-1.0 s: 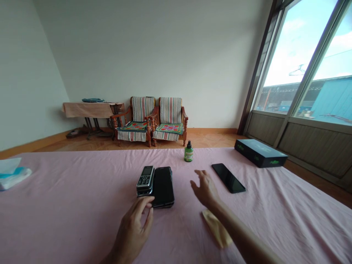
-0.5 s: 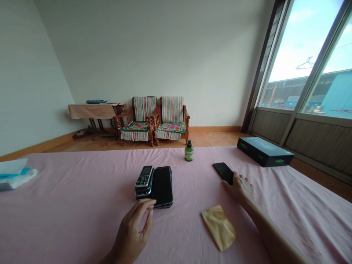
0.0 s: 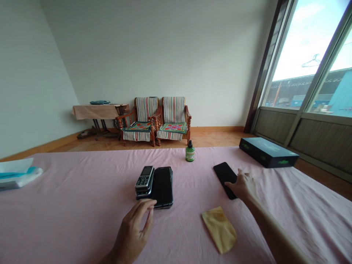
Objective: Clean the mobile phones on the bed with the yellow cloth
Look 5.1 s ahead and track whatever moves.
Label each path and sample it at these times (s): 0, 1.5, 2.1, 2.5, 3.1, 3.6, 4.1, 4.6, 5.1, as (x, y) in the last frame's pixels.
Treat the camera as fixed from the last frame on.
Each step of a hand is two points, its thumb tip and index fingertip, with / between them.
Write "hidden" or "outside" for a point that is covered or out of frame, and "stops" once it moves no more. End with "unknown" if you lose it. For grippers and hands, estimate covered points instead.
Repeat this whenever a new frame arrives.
large black smartphone: (228, 180) (161, 190) (160, 190) (161, 189) stops
yellow cloth: (219, 229) (219, 229) (219, 229) (219, 229) (220, 229) (195, 202) (195, 191) (188, 199) (202, 213)
left hand: (150, 211)/(156, 205) (144, 214)/(152, 199) (154, 213)/(153, 196) (152, 212)/(151, 196) (156, 217)/(160, 206) (193, 200)/(193, 205) (194, 205)/(193, 197) (184, 199)/(192, 197) (196, 210)/(191, 194)
right hand: (226, 181)/(237, 169) (172, 176)/(173, 180) (167, 162)/(165, 169) (169, 163)/(167, 171) (220, 215)/(218, 212) (198, 185)/(199, 191) (202, 192)/(199, 192) (192, 204)/(185, 207) (203, 187)/(201, 198)

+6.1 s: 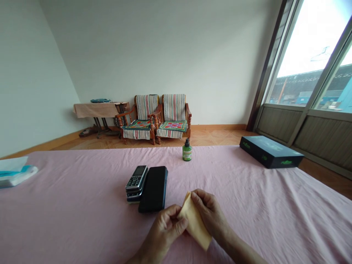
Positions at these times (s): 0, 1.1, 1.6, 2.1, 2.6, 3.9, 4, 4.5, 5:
yellow cloth: (194, 221) hidden (193, 220) (196, 179) (192, 178) (185, 174) stops
green spray bottle: (187, 152) (185, 152) (212, 186) (221, 190) stops
right hand: (191, 194)/(191, 206) (182, 152)/(185, 146) (206, 181)/(210, 170) (215, 184)/(221, 164) (213, 187)/(214, 165) (213, 186)/(217, 168) (213, 186)/(217, 169) (213, 186)/(216, 169) (214, 186)/(218, 167)

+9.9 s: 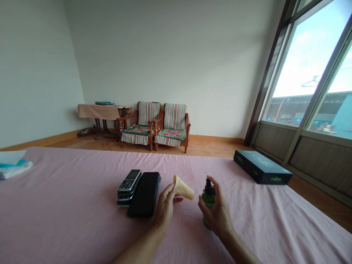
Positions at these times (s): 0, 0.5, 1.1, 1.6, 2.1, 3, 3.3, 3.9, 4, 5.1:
yellow cloth: (183, 188) (184, 188) (184, 188) (185, 191) (181, 197) (180, 202) (180, 200) (180, 193) stops
green spray bottle: (208, 202) (207, 207) (205, 201) (206, 203) (208, 201) (204, 197) (203, 201) (201, 204) stops
left hand: (177, 187)/(179, 183) (177, 187)/(179, 183) (178, 187)/(180, 182) (176, 190)/(181, 186) (178, 187)/(178, 191) (183, 193)/(177, 195) (181, 190)/(177, 192) (176, 185)/(179, 182) stops
right hand: (202, 197)/(207, 179) (202, 201)/(209, 178) (200, 198)/(206, 179) (202, 201)/(203, 182) (204, 200)/(207, 181) (198, 192)/(206, 175) (197, 199)/(203, 180) (199, 203)/(199, 183) stops

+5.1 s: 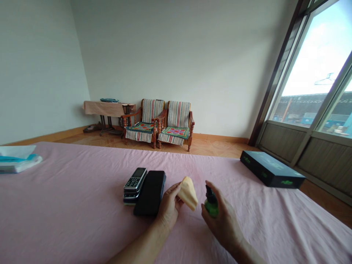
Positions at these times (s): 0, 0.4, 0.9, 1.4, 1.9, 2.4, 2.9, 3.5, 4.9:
yellow cloth: (188, 193) (187, 193) (185, 190) (185, 193) (186, 198) (186, 199) (185, 199) (191, 208) (198, 215)
green spray bottle: (211, 207) (213, 207) (216, 206) (218, 208) (201, 182) (190, 166) (178, 165) stops
left hand: (183, 185)/(185, 182) (183, 185)/(185, 182) (179, 184)/(180, 180) (180, 185)/(183, 183) (180, 187)/(184, 189) (179, 187)/(181, 187) (179, 186)/(182, 187) (191, 192)/(192, 195) (169, 202)/(171, 192)
right hand: (208, 206)/(207, 184) (208, 205)/(208, 185) (208, 200)/(212, 182) (211, 200)/(217, 182) unknown

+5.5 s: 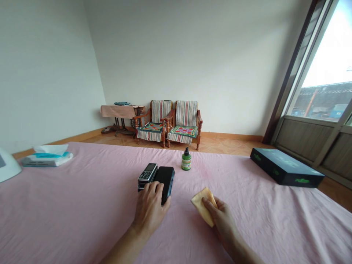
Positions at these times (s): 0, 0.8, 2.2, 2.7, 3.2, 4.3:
large black smartphone: (162, 184) (184, 204) (187, 213) (192, 214) stops
yellow cloth: (205, 205) (219, 197) (211, 195) (205, 184) (200, 190) (193, 196)
left hand: (167, 195)/(166, 187) (193, 226)/(192, 210) (183, 247)/(195, 231) (187, 253)/(194, 240) (188, 255)/(196, 240) (188, 258)/(196, 241)
right hand: (203, 198)/(200, 202) (218, 191)/(215, 195) (210, 188)/(212, 197) (208, 189)/(203, 188) (201, 191)/(196, 194) (198, 202)/(191, 203)

